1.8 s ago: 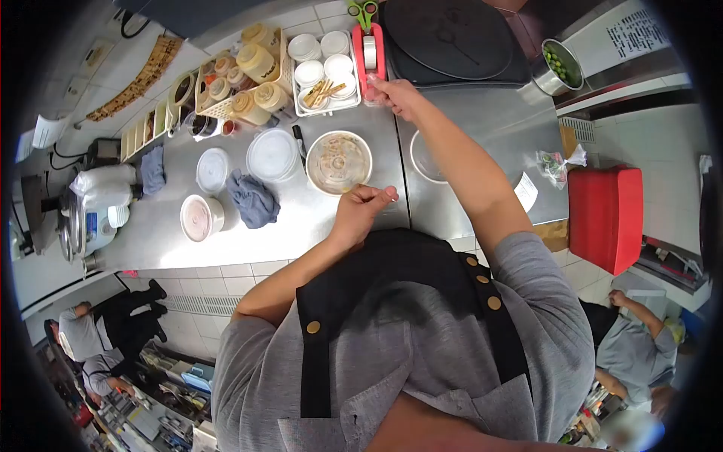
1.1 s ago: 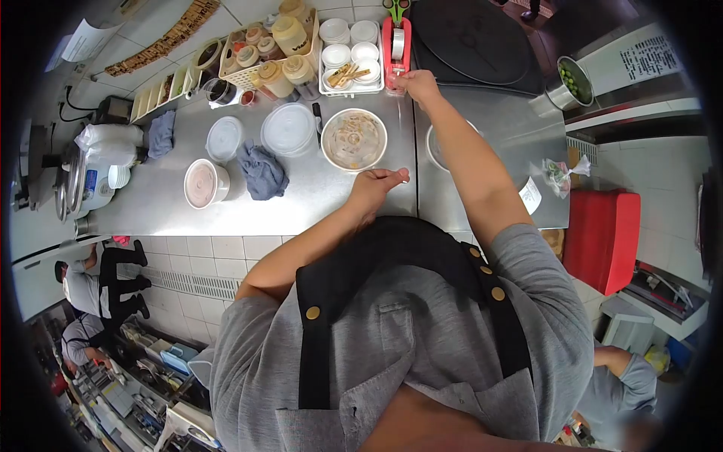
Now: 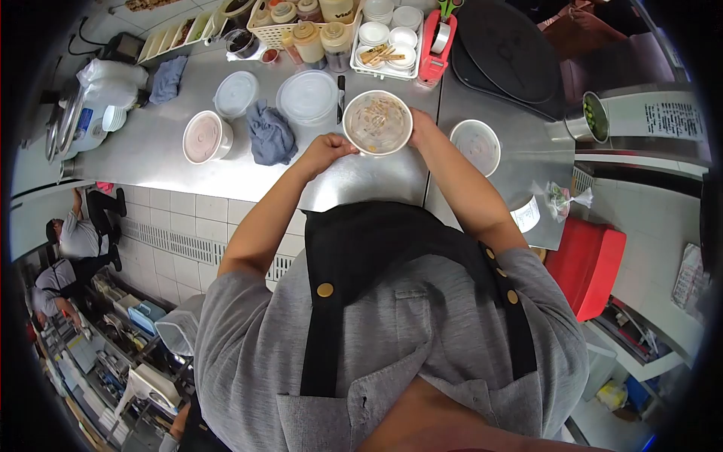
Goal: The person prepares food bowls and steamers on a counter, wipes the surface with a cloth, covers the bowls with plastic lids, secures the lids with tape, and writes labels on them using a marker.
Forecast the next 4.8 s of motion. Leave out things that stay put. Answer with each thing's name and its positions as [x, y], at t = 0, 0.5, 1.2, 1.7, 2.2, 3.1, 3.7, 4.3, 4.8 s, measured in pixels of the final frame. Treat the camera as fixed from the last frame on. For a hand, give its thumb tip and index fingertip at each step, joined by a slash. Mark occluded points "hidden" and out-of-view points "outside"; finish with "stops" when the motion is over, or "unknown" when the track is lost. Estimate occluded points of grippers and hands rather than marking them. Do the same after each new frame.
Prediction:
left hand: [357, 148]/[354, 152] [356, 154]/[340, 135] [367, 110]/[341, 105] [345, 104]/[349, 105] [333, 92]/[332, 89] [450, 116]/[446, 122] [431, 165]/[426, 171] [454, 136]/[436, 133] [450, 136]/[437, 133]
right hand: [392, 106]/[386, 107] [417, 100]/[403, 101] [398, 111]/[395, 105] [390, 107]/[396, 106] [452, 61]/[455, 57] [447, 61]/[433, 74] [447, 78]/[458, 79] [518, 172]/[513, 175] [484, 164]/[486, 165]

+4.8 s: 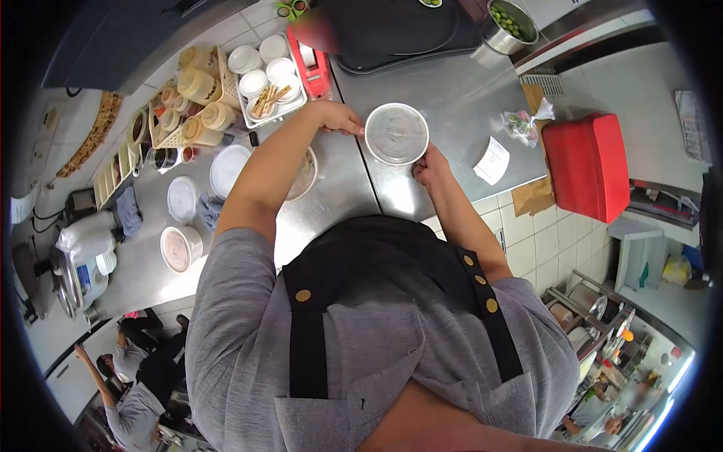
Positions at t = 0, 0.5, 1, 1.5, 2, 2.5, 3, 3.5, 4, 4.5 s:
large lidded paper bowl of noodles: [300, 173] [300, 173] [300, 173] [300, 173] [300, 173] [300, 173] [286, 167] [267, 161] stops
lidded white bowl of soup with greens: [396, 134] [394, 134] [392, 124] [391, 120] [394, 119] [417, 109] [430, 101] stops
lidded white bowl of pinkish food: [180, 249] [180, 249] [180, 249] [180, 249] [180, 249] [180, 249] [173, 252] [328, 205] [386, 176] [386, 176]
left hand: [365, 136]/[356, 137] [348, 102]/[349, 103] [352, 104]/[371, 105] [387, 108]/[375, 106] [358, 101]/[361, 107] [166, 263]/[161, 266] [180, 271]/[169, 257] [302, 231]/[308, 190] [312, 70]/[292, 68] [321, 88]/[319, 93]
right hand: [419, 138]/[419, 139] [442, 136]/[432, 131] [441, 128]/[421, 117] [401, 115]/[412, 113] [426, 118]/[414, 114] [413, 117]/[442, 105] [301, 185]/[310, 158] [357, 138]/[363, 129] [371, 114]/[368, 110] [322, 85]/[311, 87]

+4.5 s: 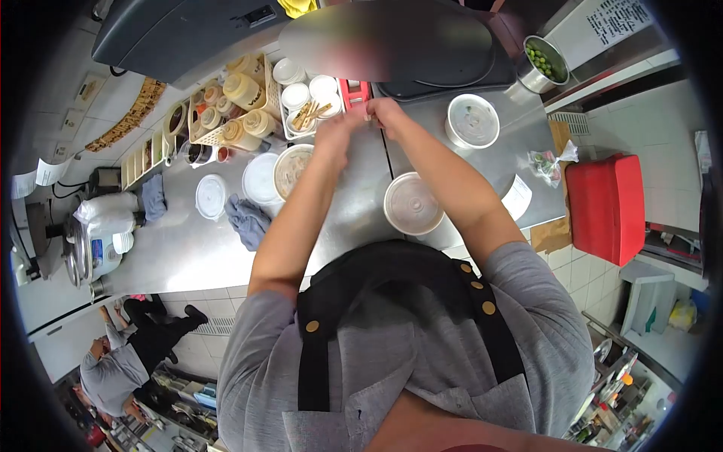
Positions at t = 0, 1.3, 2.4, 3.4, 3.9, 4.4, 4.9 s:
lidded white bowl of pinkish food: [413, 203] [413, 203] [408, 198] [410, 179] stops
strip of clear tape: hidden [418, 201] [410, 194] [411, 181] hidden hidden hidden
left hand: [364, 112]/[361, 116] [375, 219]/[364, 223] [388, 207]/[387, 186] [393, 164]/[393, 163] [368, 166]/[367, 157] [314, 161]/[314, 148] unknown
right hand: [364, 108]/[352, 109] [464, 181]/[463, 183] [442, 193]/[423, 183] [426, 174]/[425, 171] [394, 195]/[429, 156] [380, 203]/[389, 166] [449, 204]/[466, 181]

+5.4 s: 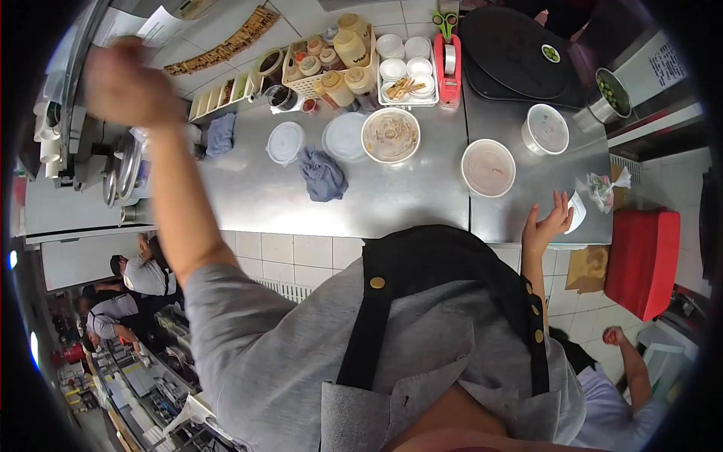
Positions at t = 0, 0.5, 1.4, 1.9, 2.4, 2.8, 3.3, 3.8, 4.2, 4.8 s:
large lidded paper bowl of noodles: [391, 136] [391, 136] [391, 136] [391, 136] [391, 136] [392, 128] [414, 149] [420, 160] stops
black marker pen: hidden hidden hidden [379, 157] [311, 127] [368, 115] [415, 126] [386, 122] [364, 126] [383, 136]
black marker cap: hidden hidden hidden [412, 170] [433, 151] [427, 134] [445, 164] [455, 173] stops
left hand: [114, 53]/[132, 39] [374, 151]/[370, 128] [356, 133]/[353, 127] [366, 142]/[368, 147] [280, 105]/[303, 132] [367, 98]/[384, 98] [429, 117]/[430, 110] [401, 111]/[396, 105] [379, 111]/[372, 123] [400, 132]/[390, 139]
right hand: [538, 206]/[557, 192] [525, 181]/[538, 162] [505, 198]/[504, 184] [414, 185]/[413, 171] [429, 158]/[435, 158] [408, 142]/[423, 140] [423, 168]/[422, 169] [438, 169]/[438, 176] [439, 163]/[442, 174] [439, 163]/[442, 175]

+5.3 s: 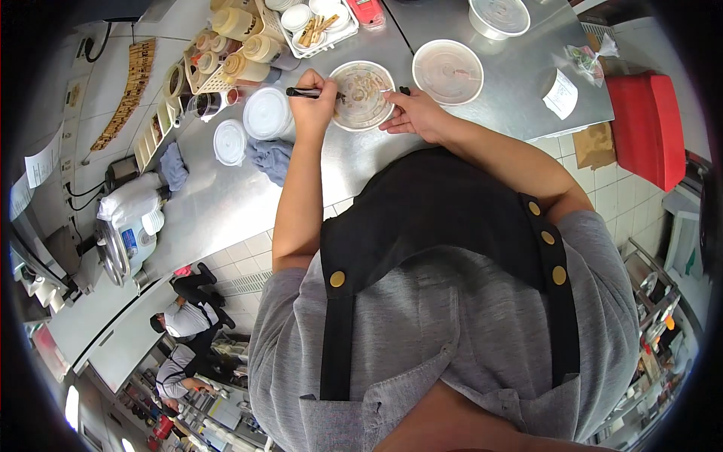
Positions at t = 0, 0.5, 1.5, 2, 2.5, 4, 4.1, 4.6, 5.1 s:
large lidded paper bowl of noodles: [361, 96] [361, 96] [364, 95] [365, 95] [365, 96] [330, 84] stops
black marker pen: [313, 94] [313, 93] [327, 88] [329, 88] [332, 87] [255, 106] [259, 101] [438, 47] [377, 22]
black marker cap: [405, 91] [405, 91] [405, 93] [404, 93] [405, 93] [382, 99] [388, 103] [489, 71] [487, 76]
left hand: [331, 79]/[322, 93] [332, 79]/[323, 93] [348, 76]/[337, 89] [350, 78]/[339, 90] [351, 78]/[341, 90] [264, 85]/[256, 87] [266, 84]/[256, 85] [460, 48]/[451, 36] [400, 15]/[388, 7]

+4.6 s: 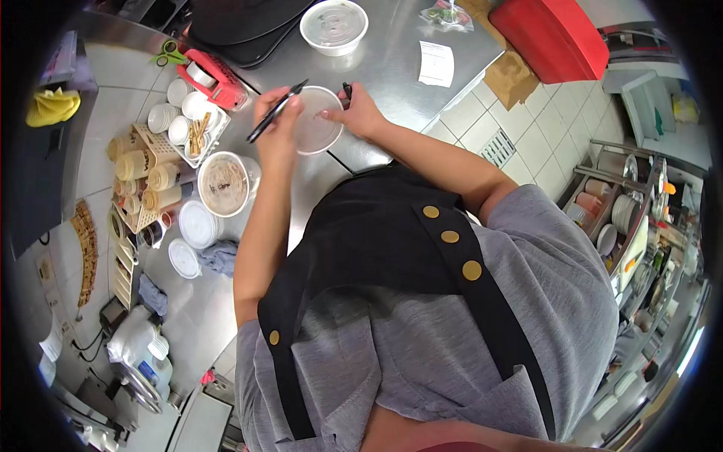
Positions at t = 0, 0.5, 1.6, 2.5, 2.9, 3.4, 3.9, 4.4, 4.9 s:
black marker pen: [277, 111] [224, 117] [253, 121] [252, 125] [257, 124] [263, 123] [268, 121] [274, 117] [276, 118]
left hand: [294, 99]/[284, 92] [237, 100]/[227, 97] [259, 103]/[260, 107] [266, 107]/[260, 120] [274, 115]/[266, 124] [279, 114]/[271, 125] [286, 111]/[276, 122] [291, 104]/[282, 116] [292, 109]/[284, 119]

